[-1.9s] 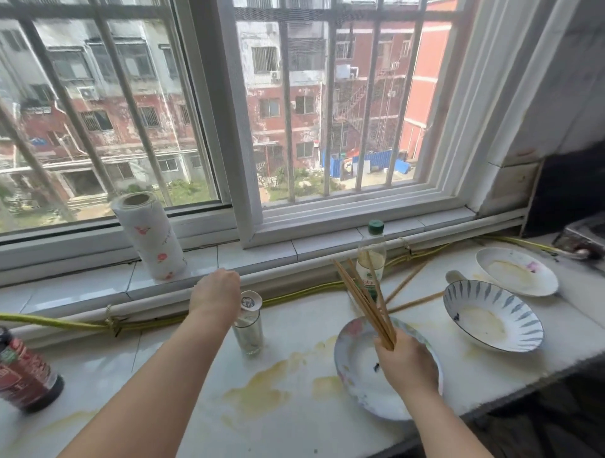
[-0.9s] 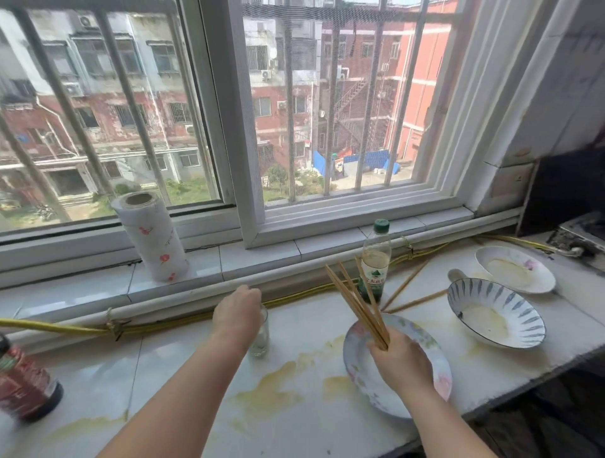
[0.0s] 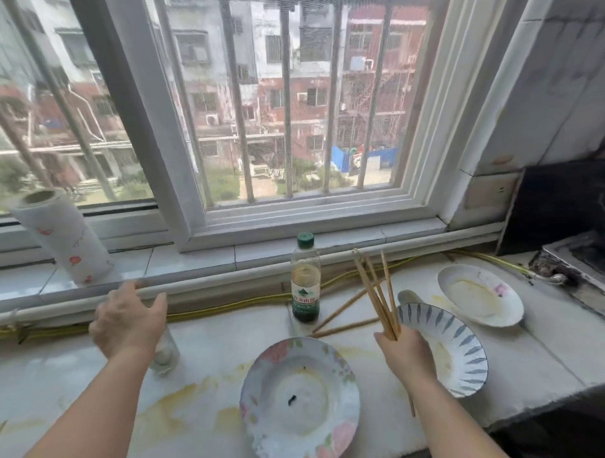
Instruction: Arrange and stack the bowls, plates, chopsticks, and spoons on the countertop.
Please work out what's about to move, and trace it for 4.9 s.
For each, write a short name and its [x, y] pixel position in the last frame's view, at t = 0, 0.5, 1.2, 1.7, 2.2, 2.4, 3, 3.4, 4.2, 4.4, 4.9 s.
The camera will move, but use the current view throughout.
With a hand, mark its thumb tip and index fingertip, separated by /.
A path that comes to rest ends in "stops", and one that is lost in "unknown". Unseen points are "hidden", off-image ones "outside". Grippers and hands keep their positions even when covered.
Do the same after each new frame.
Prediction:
bundle of wooden chopsticks: [390, 324] [437, 316] [507, 331] [512, 327] [517, 325] [519, 333] [404, 395] [366, 406] [394, 373] [393, 350] [431, 313]
white bowl with blue leaf stripes: [442, 349] [442, 349] [435, 349] [413, 326] [400, 324] [385, 327] [233, 388] [211, 411] [294, 394] [301, 390] [301, 386]
small white plate with pink flower: [479, 296] [479, 296] [479, 296] [479, 296] [481, 297] [476, 298] [339, 383] [323, 432] stops
left hand: [160, 295]/[140, 289] [292, 299]/[283, 287] [391, 352]/[398, 352] [374, 339]/[381, 336] [364, 338]/[370, 336] [349, 344]/[359, 346] [195, 427]/[204, 427] [165, 451]/[177, 455] [247, 417]/[256, 424] [254, 409]/[261, 418] [289, 348]/[276, 335]
right hand: [378, 332]/[382, 341] [424, 322]/[427, 326] [498, 341]/[496, 349] [497, 325]/[493, 341] [504, 329]/[503, 330] [502, 340]/[497, 338] [392, 409]/[390, 408] [356, 418]/[352, 419] [382, 378]/[383, 384] [385, 357]/[384, 361] [420, 314]/[418, 319]

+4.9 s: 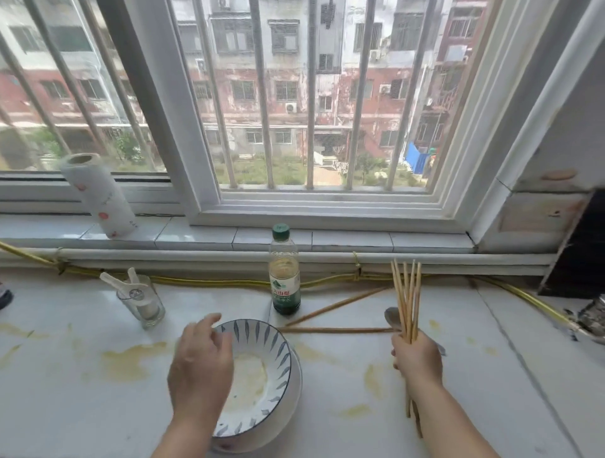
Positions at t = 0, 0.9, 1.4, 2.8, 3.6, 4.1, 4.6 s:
bundle of wooden chopsticks: [410, 338] [436, 335] [433, 329] [379, 308] [352, 313] [304, 303] [260, 324]
white ceramic spoon: [395, 319] [395, 319] [395, 319] [306, 305] [102, 283] [115, 273] hidden
pair of wooden chopsticks: [336, 318] [358, 307] [433, 328] [385, 302] [356, 320] [305, 306] [260, 326]
left hand: [225, 331]/[219, 316] [344, 330]/[344, 323] [388, 341]/[395, 346] [290, 318]/[292, 318] [75, 290]/[83, 291] [107, 262]/[106, 262] [121, 265]/[116, 254]
right hand: [397, 336]/[394, 341] [429, 337]/[432, 342] [413, 326]/[412, 334] [355, 295]/[360, 301] [332, 310]/[336, 321] [284, 297]/[282, 308] [243, 321]/[243, 336]

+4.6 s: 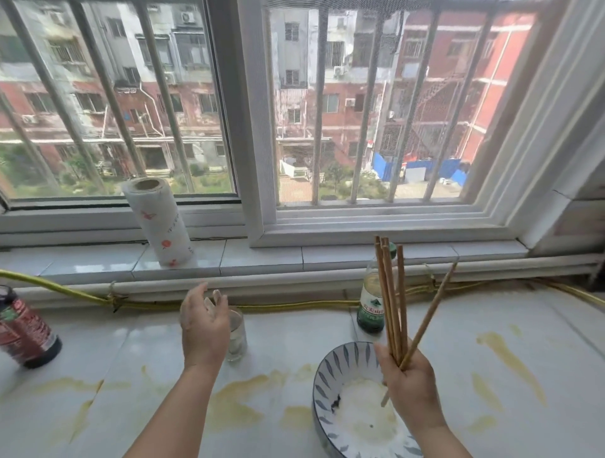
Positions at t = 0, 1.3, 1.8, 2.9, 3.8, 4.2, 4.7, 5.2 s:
bundle of wooden chopsticks: [399, 348] [423, 337] [445, 393] [360, 331] [359, 349] [429, 321] [428, 383] [400, 382]
white bowl with blue leaf stripes: [366, 404] [366, 404] [373, 406] [326, 397] stops
clear drinking glass: [234, 335] [234, 335] [234, 335] [234, 335] [234, 335] [234, 335] [229, 328] [322, 352]
white ceramic spoon: [217, 320] [217, 320] [217, 320] [217, 320] [217, 320] [217, 320] [213, 314] [305, 327]
white ceramic spoon: hidden [227, 313] [227, 313] [227, 313] [227, 313] [227, 313] [224, 309] [318, 328]
pair of wooden chopsticks: [406, 349] [430, 342] [450, 392] [367, 341] [363, 352] [434, 325] [431, 383] [403, 382]
left hand: [225, 297]/[213, 285] [338, 382]/[312, 364] [331, 403]/[330, 402] [231, 369]/[232, 364] [322, 353]/[305, 342] [234, 351]/[192, 346] [246, 327]/[220, 315] [343, 365]/[319, 333]
right hand: [376, 346]/[383, 361] [394, 335]/[401, 344] [423, 392]/[426, 395] [333, 332]/[341, 346] [332, 341]/[333, 358] [394, 309]/[397, 333] [408, 387]/[404, 388] [387, 387]/[383, 394]

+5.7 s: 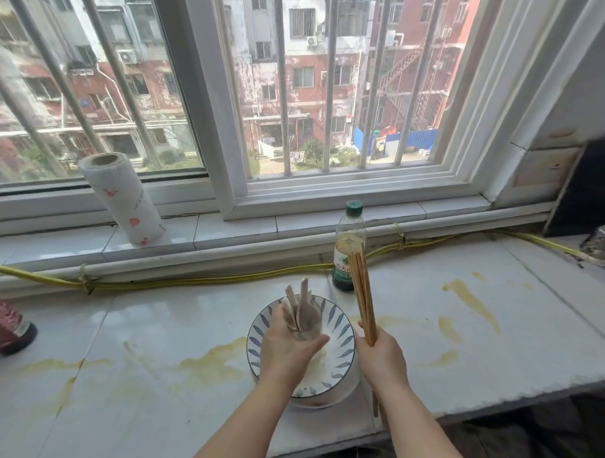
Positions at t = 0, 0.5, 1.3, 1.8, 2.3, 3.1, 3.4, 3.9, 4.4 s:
bundle of wooden chopsticks: [370, 330] [367, 337] [373, 335] [371, 335] [370, 329] [338, 299] [295, 316] [197, 387] outside
white bowl with blue leaf stripes: [302, 347] [302, 347] [303, 349] [304, 348] [305, 351] [278, 345] [236, 380] outside outside
small white plate with pink flower: [321, 399] [321, 399] [312, 406] [318, 406] [323, 405] [309, 397] [277, 428] outside outside
large floral plate: hidden hidden hidden hidden hidden [312, 404] [282, 436] outside outside
clear drinking glass: [305, 324] [306, 334] [307, 336] [307, 335] [308, 336] [277, 329] [231, 362] outside outside
white ceramic spoon: [292, 310] [293, 312] [295, 314] [296, 313] [294, 316] [256, 312] [204, 348] outside outside
white ceramic spoon: [305, 309] [308, 307] [312, 314] [313, 314] [311, 314] [274, 300] [223, 330] [74, 455] outside
pair of wooden chopsticks: [372, 330] [368, 337] [375, 335] [373, 335] [372, 329] [341, 298] [297, 314] [200, 384] outside
left hand: [330, 336]/[300, 313] [269, 338]/[267, 304] [268, 327]/[278, 330] [271, 319]/[275, 327] [262, 332]/[260, 335] [228, 352]/[235, 342] [174, 399]/[185, 397] outside unknown
right hand: [356, 331]/[354, 327] [347, 328]/[349, 334] [344, 328]/[347, 329] [345, 327]/[348, 326] [345, 324]/[346, 325] [309, 310]/[311, 304] [269, 335]/[272, 339] [159, 430]/[158, 427] outside

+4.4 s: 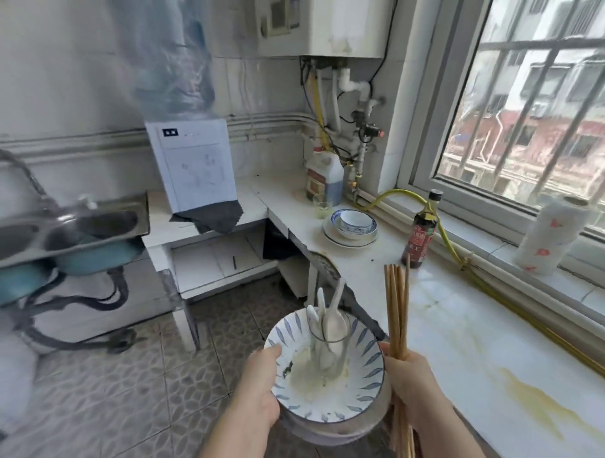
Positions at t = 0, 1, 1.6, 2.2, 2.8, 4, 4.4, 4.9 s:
bundle of wooden chopsticks: [398, 353] [144, 262] [79, 226] outside outside [5, 255] [6, 249] outside
white bowl with blue leaf stripes: [324, 365] [91, 304] [38, 268] outside outside outside outside outside
small white plate with pink flower: [336, 428] [120, 340] [98, 275] outside outside outside outside outside
large floral plate: [333, 438] [109, 340] hidden hidden outside hidden hidden hidden
clear drinking glass: [329, 346] [92, 290] [36, 258] outside outside outside outside outside
white ceramic spoon: [316, 324] [70, 278] [11, 248] outside outside outside outside outside
white ceramic spoon: [333, 318] [88, 269] [28, 241] outside outside outside outside outside
pair of wooden chopsticks: [401, 353] [145, 261] [80, 224] outside outside [5, 254] [7, 248] outside
left hand: [281, 344]/[281, 349] [45, 312]/[44, 317] outside outside outside outside outside outside
right hand: [366, 355]/[363, 353] [129, 278]/[129, 279] [69, 242]/[68, 244] outside outside outside [10, 257]/[11, 259] outside

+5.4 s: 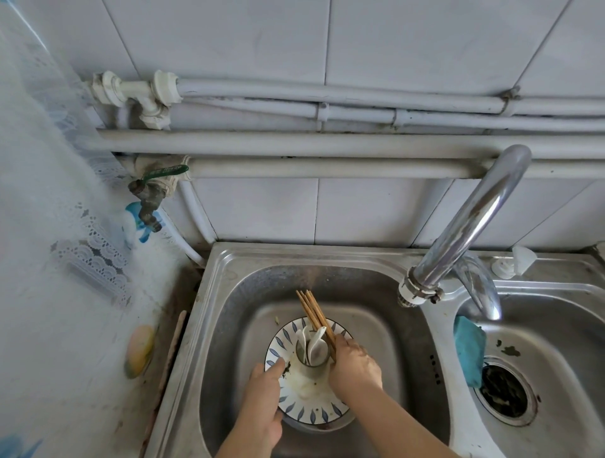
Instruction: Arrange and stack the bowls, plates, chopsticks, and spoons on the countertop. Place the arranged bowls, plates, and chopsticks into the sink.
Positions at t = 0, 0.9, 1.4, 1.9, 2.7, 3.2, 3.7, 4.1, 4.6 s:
bundle of wooden chopsticks: [335, 348] [348, 362] [348, 362] hidden hidden hidden hidden hidden hidden
pair of wooden chopsticks: [335, 348] [352, 363] [352, 363] hidden hidden hidden hidden hidden hidden
left hand: [283, 363]/[285, 361] [286, 352]/[294, 363] [465, 351]/[461, 352] outside unknown
right hand: [335, 360]/[334, 332] [367, 340]/[369, 322] [536, 385]/[521, 363] outside unknown

